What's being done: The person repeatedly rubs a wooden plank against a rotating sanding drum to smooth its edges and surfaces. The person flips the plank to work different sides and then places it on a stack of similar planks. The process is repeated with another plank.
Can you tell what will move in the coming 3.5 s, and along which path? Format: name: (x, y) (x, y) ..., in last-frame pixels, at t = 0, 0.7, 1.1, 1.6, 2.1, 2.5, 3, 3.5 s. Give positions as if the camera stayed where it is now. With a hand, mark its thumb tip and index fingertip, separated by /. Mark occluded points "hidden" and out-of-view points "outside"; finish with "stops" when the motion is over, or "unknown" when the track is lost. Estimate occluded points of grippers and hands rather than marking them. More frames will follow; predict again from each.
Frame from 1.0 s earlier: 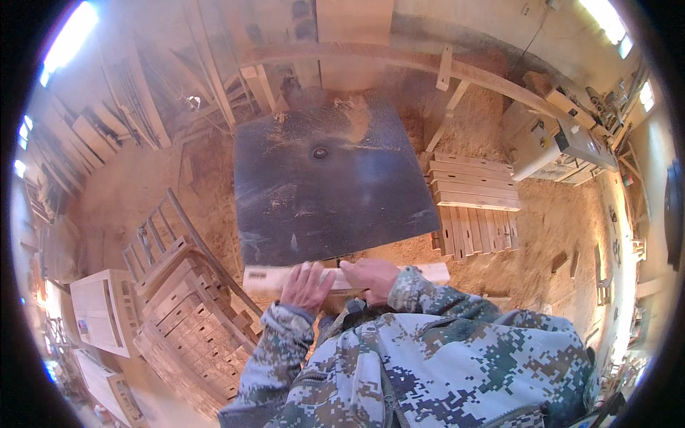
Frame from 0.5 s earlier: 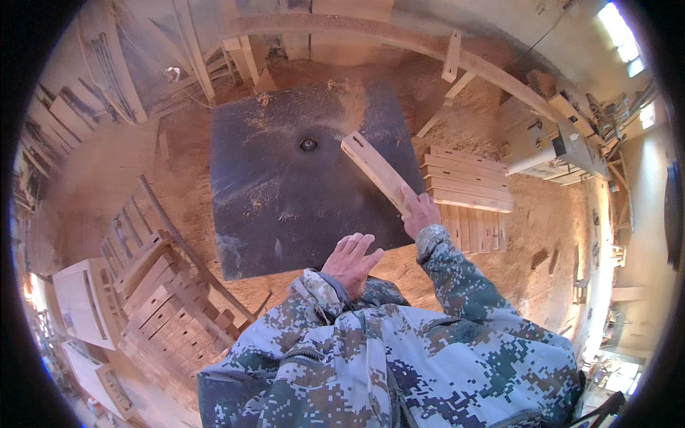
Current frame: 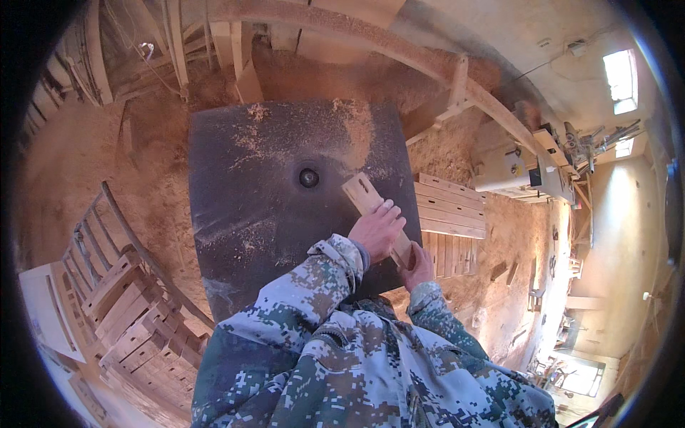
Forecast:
wooden plank with slots: (382, 223) (361, 225) (358, 226) (347, 236) (359, 228) (360, 225) (346, 236) (346, 232)
left hand: (393, 234)/(401, 220) (375, 222)/(372, 218) (371, 222)/(366, 219) (360, 227)/(356, 226) (371, 225)/(370, 215) (370, 221)/(366, 216) (357, 225)/(352, 222) (359, 225)/(355, 221)
right hand: (401, 268)/(412, 241) (390, 275)/(399, 249) (385, 280)/(395, 252) (379, 285)/(386, 256) (394, 283)/(402, 253) (388, 281)/(397, 255) (380, 286)/(389, 259) (378, 288)/(387, 261)

